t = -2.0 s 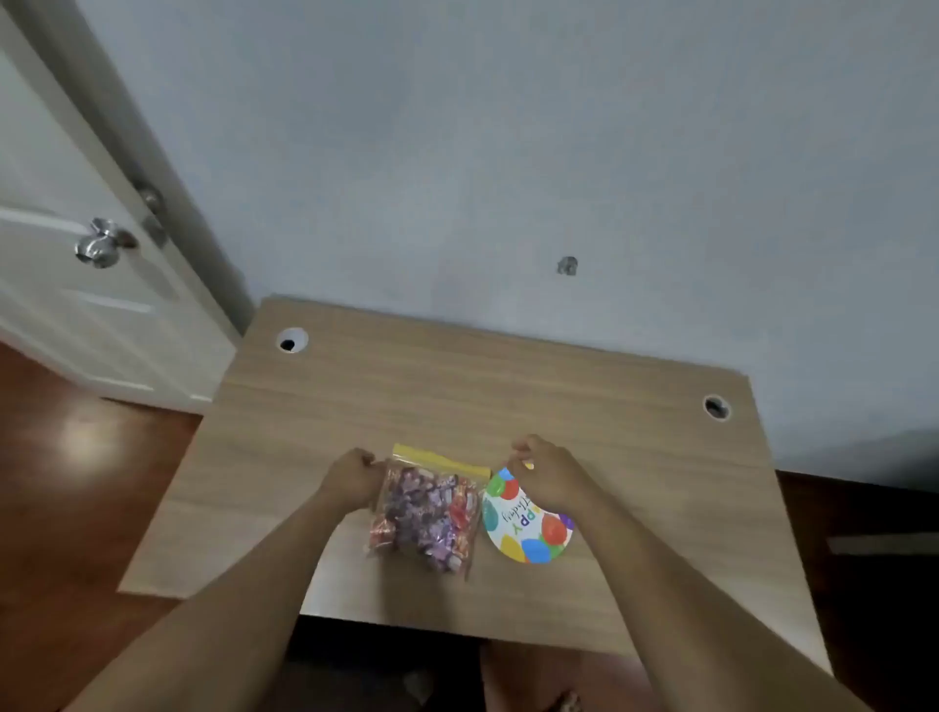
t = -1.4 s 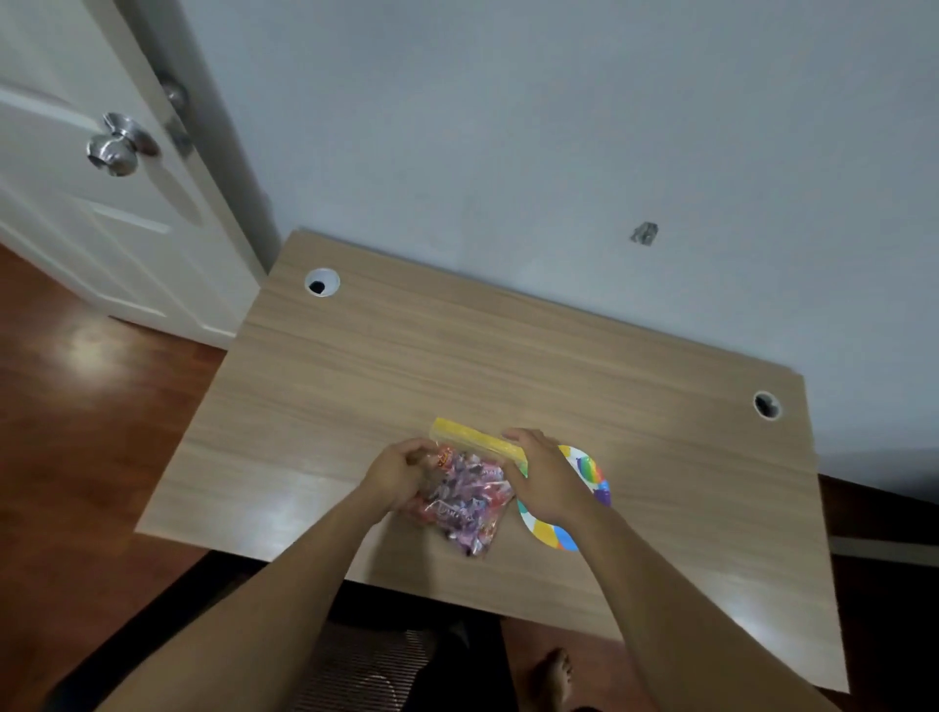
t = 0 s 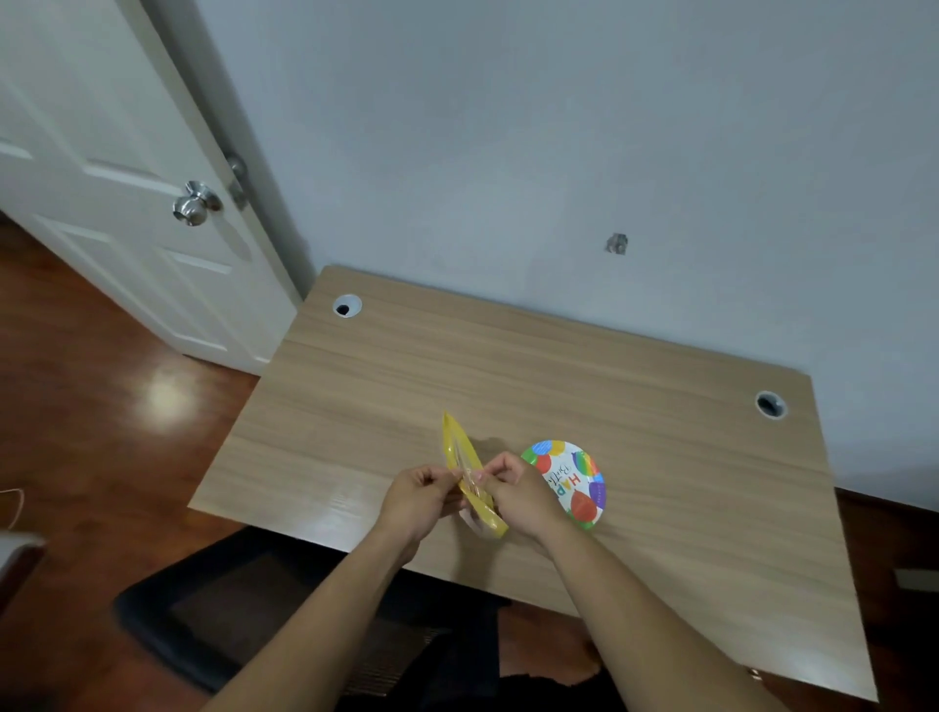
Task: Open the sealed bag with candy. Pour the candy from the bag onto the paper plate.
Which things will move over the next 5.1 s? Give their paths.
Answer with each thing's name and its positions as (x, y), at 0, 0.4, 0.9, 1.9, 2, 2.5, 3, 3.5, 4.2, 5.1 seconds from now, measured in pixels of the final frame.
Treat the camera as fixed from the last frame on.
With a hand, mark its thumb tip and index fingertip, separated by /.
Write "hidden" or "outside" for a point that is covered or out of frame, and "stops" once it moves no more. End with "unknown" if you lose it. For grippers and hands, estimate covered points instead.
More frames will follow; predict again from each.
clear zip bag with yellow seal: (472, 486) (464, 478) (460, 482) (491, 499) (499, 494) (536, 490) (557, 531) (558, 528) (557, 527) (555, 552)
pile of wrapped candy: hidden (455, 466) (459, 474) (483, 498) (494, 498) (538, 527) (551, 561) (553, 545) (559, 512) (569, 475)
left hand: (456, 476)/(464, 487) (431, 463)/(434, 480) (434, 486)/(400, 479) (478, 527)/(482, 465) (484, 513)/(491, 478) (528, 529)/(529, 498) (547, 550)/(547, 531) (555, 544)/(532, 543) (549, 538)/(530, 544) (549, 563)/(538, 559)
right hand: (471, 474)/(483, 485) (499, 465)/(503, 470) (515, 456)/(520, 461) (517, 447)/(526, 451) (523, 437)/(531, 446) (588, 481)/(557, 486) (570, 549)/(570, 547) (575, 549)/(574, 552) (577, 544)/(576, 555) (567, 565)/(587, 573)

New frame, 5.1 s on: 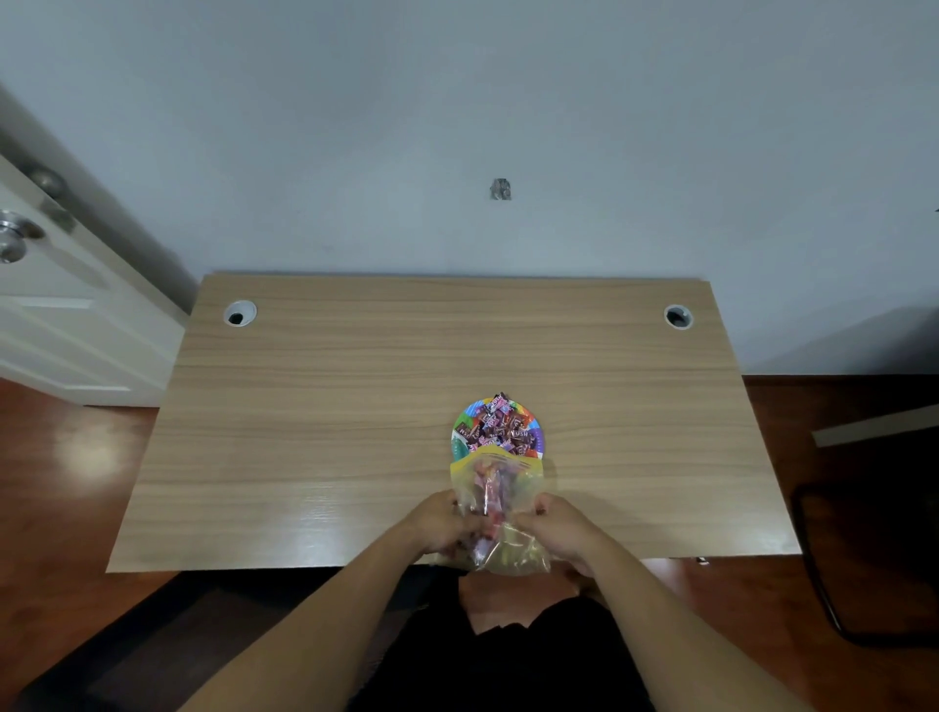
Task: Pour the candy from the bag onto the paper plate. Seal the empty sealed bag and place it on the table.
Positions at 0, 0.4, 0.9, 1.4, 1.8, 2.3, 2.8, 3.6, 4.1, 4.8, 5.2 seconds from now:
clear zip bag with yellow seal: (499, 509) (497, 513) (497, 514) (494, 510) (490, 503) (465, 450) (405, 430) (351, 429) (338, 434) (332, 435) (329, 429)
left hand: (494, 522)/(485, 520) (472, 492)/(467, 521) (474, 494)/(458, 528) (462, 463)/(459, 501) (464, 470)/(443, 484) (403, 435)/(400, 429) (348, 405)/(349, 405) (332, 407)/(327, 404) (316, 398)/(313, 398) (307, 394)/(306, 395) (304, 395)/(306, 396)
right hand: (513, 518)/(532, 520) (518, 506)/(526, 518) (521, 504)/(545, 515) (522, 511)/(527, 522) (517, 504)/(520, 514) (507, 466)/(504, 464) (454, 429)/(463, 435) (346, 414)/(356, 394) (320, 401)/(336, 400) (311, 402)/(325, 397) (307, 401)/(323, 397)

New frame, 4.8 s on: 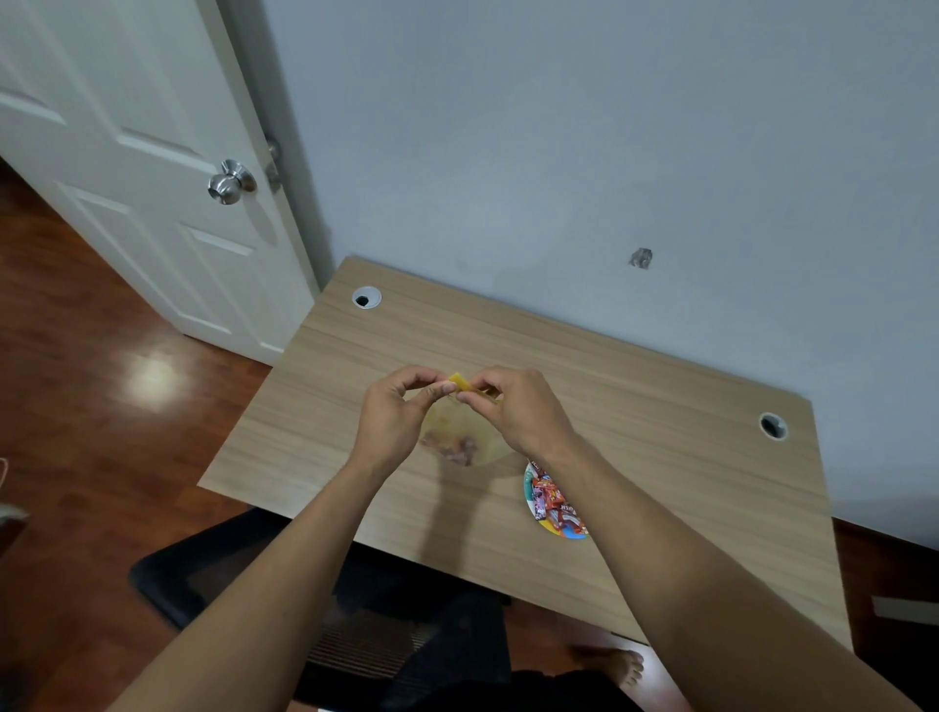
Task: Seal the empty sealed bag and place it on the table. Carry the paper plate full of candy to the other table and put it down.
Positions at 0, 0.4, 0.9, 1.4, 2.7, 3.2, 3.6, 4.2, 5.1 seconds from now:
clear zip bag with yellow seal: (461, 429) (461, 422) (463, 421) (457, 413) (430, 413) (426, 444) (431, 461) (445, 426) (435, 427)
pile of wrapped candy: (558, 505) (558, 505) (558, 505) (558, 505) (558, 505) (558, 505) (558, 505) (558, 505) (573, 486)
left hand: (451, 386)/(448, 386) (447, 385)/(449, 387) (449, 379)/(452, 379) (441, 364)/(441, 366) (362, 364)/(368, 368) (365, 400)/(369, 408) (379, 415)/(381, 423) (433, 415)/(434, 408) (535, 479)/(543, 461)
right hand: (456, 394)/(463, 393) (457, 392)/(464, 393) (458, 387)/(470, 389) (457, 382)/(468, 382) (476, 419)/(484, 422) (473, 446)/(494, 453) (483, 467)/(491, 479) (600, 482)/(596, 480) (616, 515)/(604, 520)

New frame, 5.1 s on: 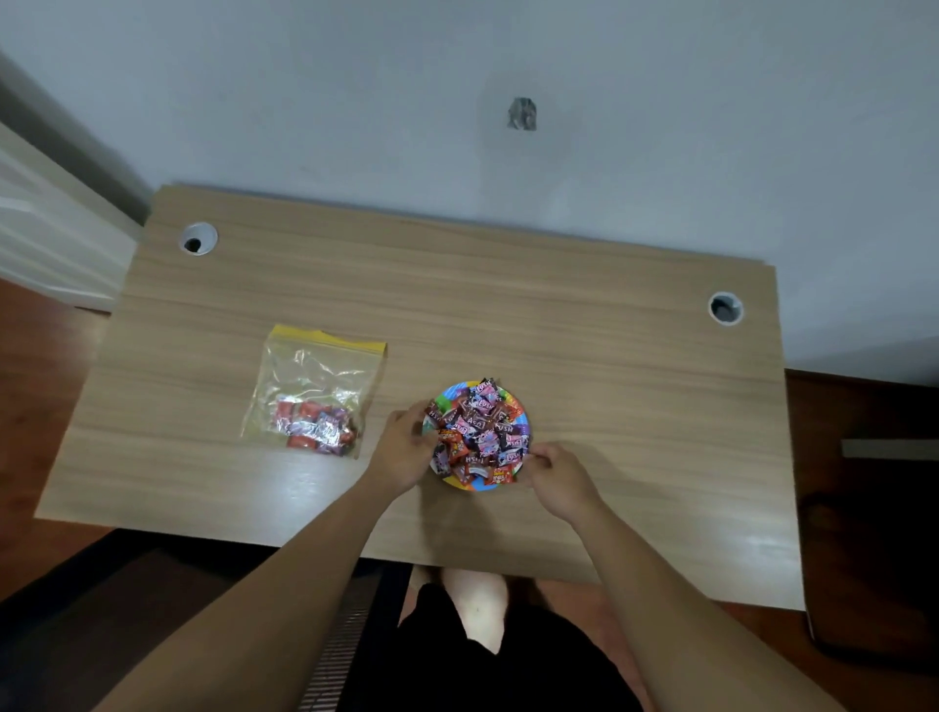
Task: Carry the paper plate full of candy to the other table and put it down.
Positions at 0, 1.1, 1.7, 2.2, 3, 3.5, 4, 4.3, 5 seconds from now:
colorful birthday paper plate: (477, 435) (488, 452) (536, 474) (661, 578) outside outside outside outside outside
pile of wrapped candy: (478, 433) (490, 451) (540, 475) (674, 589) outside outside outside outside outside
left hand: (434, 433)/(444, 408) (436, 454)/(444, 439) (476, 446)/(482, 431) (569, 497)/(585, 489) outside outside outside outside outside
right hand: (527, 460)/(518, 464) (536, 460)/(534, 459) (586, 486)/(582, 482) (682, 560)/(680, 559) outside outside outside outside outside

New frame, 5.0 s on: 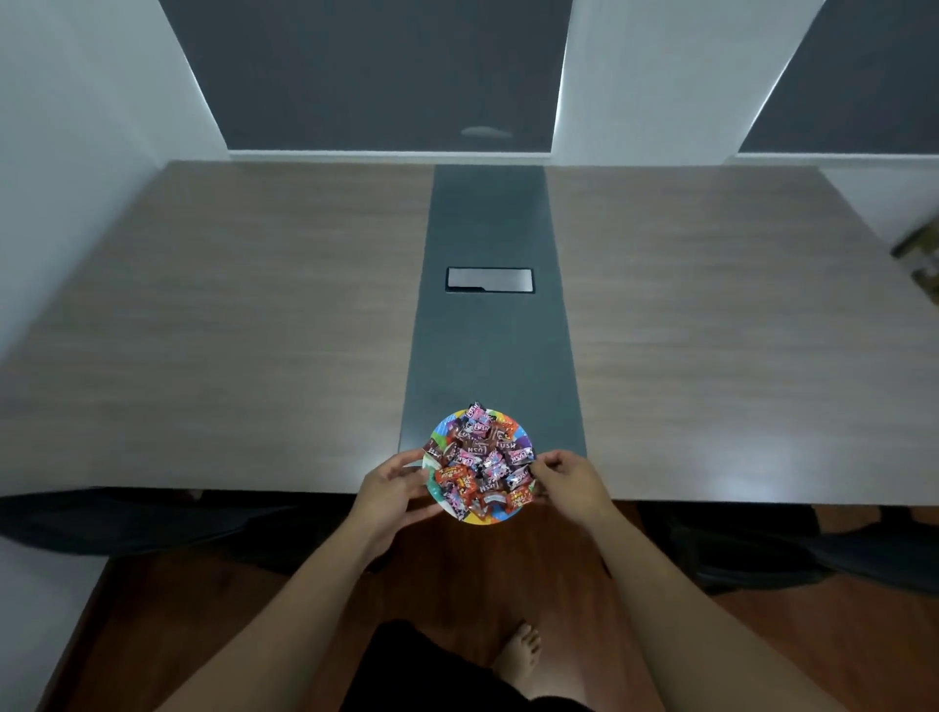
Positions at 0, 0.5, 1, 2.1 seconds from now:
colorful birthday paper plate: (480, 465) (498, 390) (493, 309) (488, 280)
pile of wrapped candy: (481, 462) (499, 387) (494, 307) (489, 279)
left hand: (430, 472)/(433, 458) (455, 391)/(455, 381) (455, 303)/(458, 299) (458, 280)/(462, 274)
right hand: (533, 464)/(535, 472) (545, 391)/(545, 399) (533, 314)/(535, 324) (518, 281)/(519, 286)

